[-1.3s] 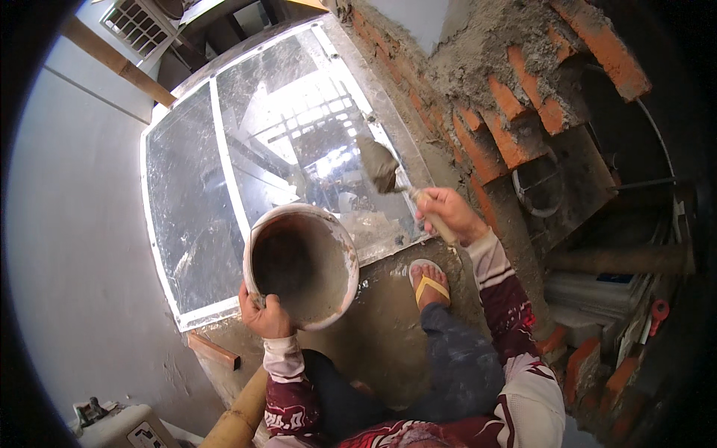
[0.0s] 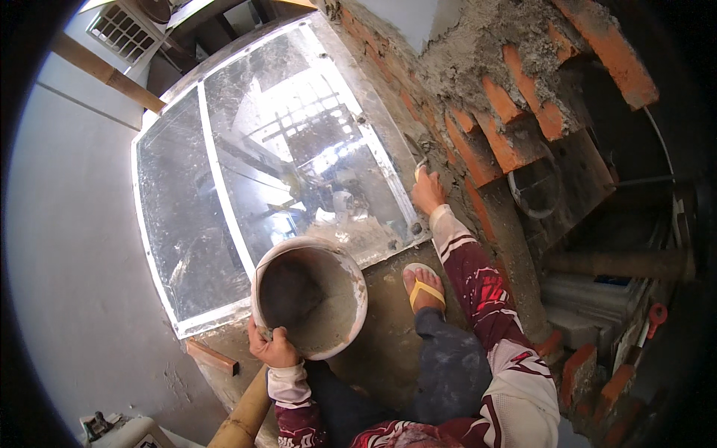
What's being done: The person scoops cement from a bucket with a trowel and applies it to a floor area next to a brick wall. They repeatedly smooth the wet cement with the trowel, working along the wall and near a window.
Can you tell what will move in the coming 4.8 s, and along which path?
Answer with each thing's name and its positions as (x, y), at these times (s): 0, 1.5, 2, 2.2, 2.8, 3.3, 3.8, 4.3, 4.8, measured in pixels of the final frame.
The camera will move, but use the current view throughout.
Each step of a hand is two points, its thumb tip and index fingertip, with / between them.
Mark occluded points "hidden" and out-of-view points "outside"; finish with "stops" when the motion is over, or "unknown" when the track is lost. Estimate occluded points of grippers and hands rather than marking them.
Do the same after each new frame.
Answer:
wooden-handled trowel: (423, 160) (423, 140) (424, 149) (427, 165) (419, 147) (437, 187) (454, 205) (446, 185) (440, 202)
right hand: (420, 184)/(426, 168) (426, 151)/(428, 152) (430, 165)/(432, 165) (435, 178)/(436, 177) (428, 161)/(430, 157) (448, 201)/(451, 197) (452, 231)/(462, 211) (442, 208)/(455, 190) (437, 225)/(448, 205)

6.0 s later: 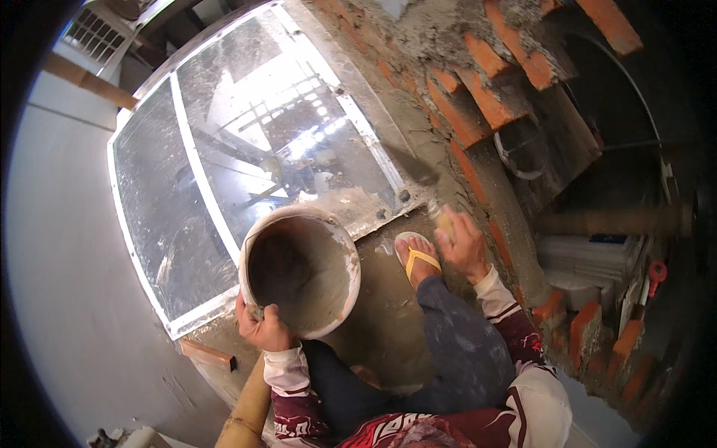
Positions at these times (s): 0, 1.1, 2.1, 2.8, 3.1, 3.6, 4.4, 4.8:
orange plastic cement bucket: (299, 271) (300, 234) (292, 225) (288, 215) (304, 223) (294, 232) (306, 239) (294, 239)
wooden-handled trowel: (430, 196) (313, 256) (344, 235) (345, 210) (346, 248) (340, 234) (335, 248) (361, 221)
left hand: (270, 305)/(254, 283) (267, 276)/(261, 251) (285, 277)/(292, 266) (263, 261)/(265, 242) (293, 276)/(297, 274) (277, 283)/(278, 268) (279, 282)/(279, 264) (283, 280)/(287, 269)
right hand: (442, 232)/(449, 204) (342, 261)/(331, 244) (354, 249)/(341, 229) (372, 225)/(359, 201) (363, 260)/(351, 251) (372, 244)/(350, 225) (372, 262)/(353, 246) (386, 241)/(376, 216)

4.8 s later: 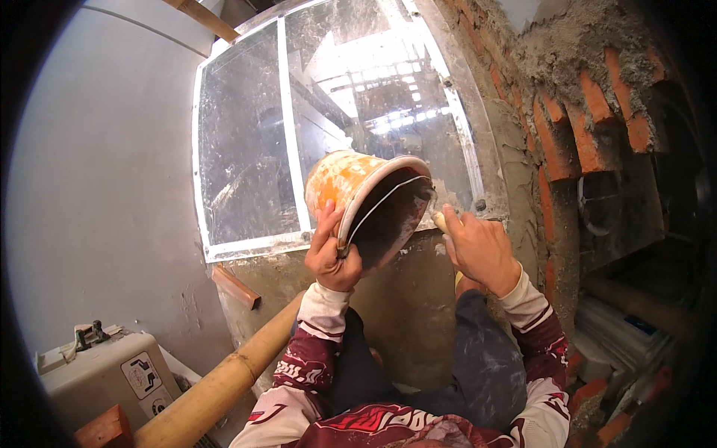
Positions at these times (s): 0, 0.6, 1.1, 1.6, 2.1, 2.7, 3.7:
orange plastic cement bucket: (366, 208) (376, 212) (340, 234) (333, 240) (358, 241) (357, 241) (365, 241)
wooden-handled trowel: (435, 213) (390, 255) (444, 158) (503, 120) (500, 130) (488, 110) (488, 107)
left hand: (342, 244)/(350, 235) (332, 241)/(327, 215) (297, 262)/(288, 240) (293, 268)/(284, 246) (311, 266)/(305, 246) (311, 268)/(306, 245) (319, 265)/(314, 242)
right hand: (451, 240)/(449, 213) (420, 275)/(411, 272) (475, 182)/(459, 180) (516, 127)/(499, 127) (500, 150)/(504, 141) (488, 129)/(496, 120) (485, 123)/(494, 115)

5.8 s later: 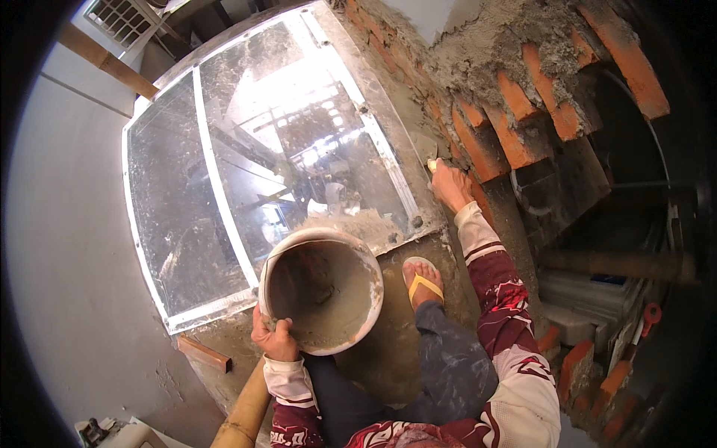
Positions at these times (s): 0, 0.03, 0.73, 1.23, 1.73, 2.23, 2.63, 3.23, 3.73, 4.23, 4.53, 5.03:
wooden-handled trowel: (430, 158) (430, 159) (451, 211) (469, 259) (456, 226) (455, 227) (447, 207) (443, 208) (453, 203) (425, 168) (419, 148) (434, 154)
left hand: (284, 322)/(273, 299) (284, 323)/(273, 299) (286, 324)/(275, 298) (286, 323)/(277, 300) (286, 318)/(278, 296) (285, 321)/(273, 295) (286, 321)/(276, 296) (283, 325)/(271, 300) (282, 324)/(270, 299) (283, 328)/(273, 307) (280, 325)/(271, 306) (283, 325)/(281, 311)
right hand: (439, 174)/(441, 169) (439, 176)/(441, 171) (457, 233)/(464, 218) (465, 287)/(476, 267) (453, 253)/(463, 234) (452, 257)/(464, 238) (447, 232)/(458, 217) (442, 232)/(452, 215) (445, 230)/(462, 214) (425, 193)/(435, 176) (418, 170)/(428, 154) (429, 178)/(445, 164)

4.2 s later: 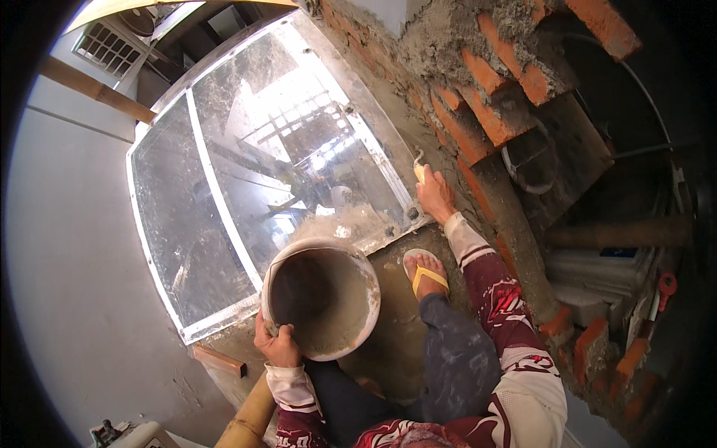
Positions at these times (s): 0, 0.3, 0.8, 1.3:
wooden-handled trowel: (418, 159) (410, 140) (425, 144) (403, 134)
right hand: (420, 185)/(429, 166) (410, 162)/(420, 145) (422, 169)/(437, 153) (404, 157)/(413, 139)

